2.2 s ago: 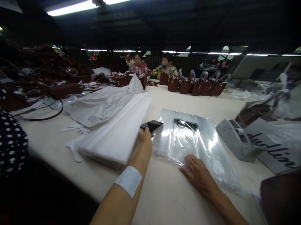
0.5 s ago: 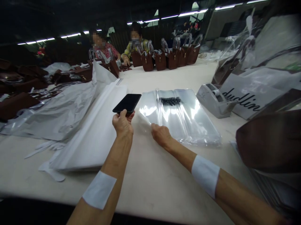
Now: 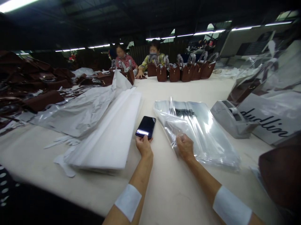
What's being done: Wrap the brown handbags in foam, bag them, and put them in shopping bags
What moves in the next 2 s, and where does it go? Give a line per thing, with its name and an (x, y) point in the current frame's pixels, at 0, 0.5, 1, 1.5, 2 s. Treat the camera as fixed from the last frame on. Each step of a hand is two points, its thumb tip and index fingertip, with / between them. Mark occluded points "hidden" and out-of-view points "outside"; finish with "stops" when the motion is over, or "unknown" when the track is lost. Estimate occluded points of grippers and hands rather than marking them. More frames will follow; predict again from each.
stack of clear plastic bags: (193, 129) (188, 130) (183, 129) stops
clear printed plastic bag: (192, 128) (187, 129) (183, 127) stops
left hand: (146, 134)/(143, 135) (142, 138)/(138, 136) (163, 150)/(167, 148) (162, 144)/(161, 144) (158, 143)/(157, 146)
right hand: (179, 136)/(178, 140) (162, 145)/(161, 145) (196, 154)/(191, 151) (194, 154)/(192, 147) (203, 157)/(200, 159)

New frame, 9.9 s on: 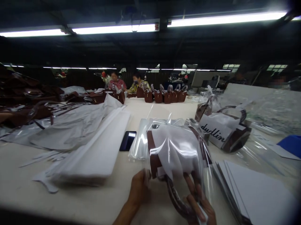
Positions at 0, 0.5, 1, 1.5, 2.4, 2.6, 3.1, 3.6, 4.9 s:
clear printed plastic bag: (174, 156) (162, 158) (168, 156) (173, 154) (161, 144) (159, 144) (158, 146) (166, 148) (166, 148)
brown handbag with foam wrap: (175, 153) (160, 151) (166, 151) (172, 151) (166, 142) (163, 142) (163, 146) stops
white cardboard sheet: (261, 194) (261, 194) (261, 194) (261, 194) (261, 194) (261, 194) (261, 194) (262, 190) (255, 177)
left hand: (147, 171)/(148, 177) (152, 190)/(151, 203) unknown
right hand: (195, 189)/(193, 174) (177, 177)/(173, 169) unknown

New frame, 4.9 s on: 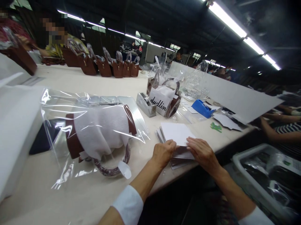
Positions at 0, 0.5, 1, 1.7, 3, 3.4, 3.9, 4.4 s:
clear printed plastic bag: (96, 134) (96, 134) (96, 135) (79, 135) (96, 130) stops
white cardboard sheet: (179, 134) (184, 163) (156, 168) (112, 177) (101, 119) stops
white cardboard sheet: hidden hidden (181, 149) (181, 149) (185, 141) (185, 141) (194, 148) (185, 143)
left hand: (178, 146)/(176, 147) (175, 201)/(170, 188) (79, 172)/(83, 166) (48, 174)/(52, 171) (105, 159)/(108, 148) (156, 158)/(158, 153) (179, 143)/(181, 138) (172, 146)/(178, 143)

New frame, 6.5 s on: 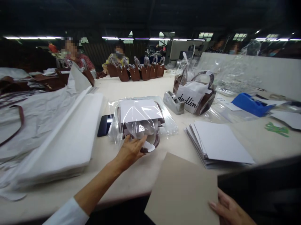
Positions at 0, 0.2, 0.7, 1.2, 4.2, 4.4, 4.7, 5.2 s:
clear printed plastic bag: (140, 119) (142, 115) (142, 111) (143, 114) (130, 117) (136, 126) (162, 152) (153, 175)
brown handbag with foam wrap: (141, 123) (142, 118) (143, 111) (146, 113) (126, 122) (130, 137) (154, 173) (149, 196)
white cardboard sheet: (140, 110) (141, 103) (137, 100) (140, 102) hidden hidden hidden hidden
white cardboard sheet: (186, 193) (164, 189) (146, 166) (152, 146) (139, 118) (151, 128) (193, 161) (177, 178)
left hand: (144, 151)/(148, 137) (146, 138)/(146, 122) (148, 124)/(146, 119) (151, 127)/(149, 122) (131, 83)/(124, 81) (114, 66)/(107, 66) (116, 65)/(112, 66) (115, 86)/(115, 89)
right hand: (205, 197)/(196, 186) (189, 186)/(182, 177) (170, 161)/(166, 156) (161, 149)/(162, 145) (144, 97)/(148, 108) (157, 94)/(164, 104) (172, 105)/(189, 112) (151, 143)/(128, 134)

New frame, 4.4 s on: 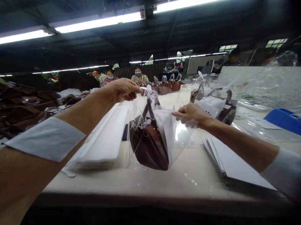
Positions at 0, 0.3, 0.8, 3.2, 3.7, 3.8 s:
clear printed plastic bag: (155, 133) (174, 153) (164, 172) (163, 168) (179, 160) (176, 148)
brown handbag with foam wrap: (151, 139) (168, 162) (165, 180) (160, 176) (175, 164) (175, 153)
white cardboard sheet: (167, 134) (197, 159) (185, 171) (160, 191) (172, 180) (173, 166)
left hand: (145, 93)/(141, 93) (147, 94)/(146, 95) (146, 106)/(146, 108) (167, 129)/(155, 137) (169, 133)/(160, 138) (179, 118)/(164, 125)
right hand: (172, 110)/(177, 117) (181, 119)/(195, 124) (166, 144)/(151, 135) unknown

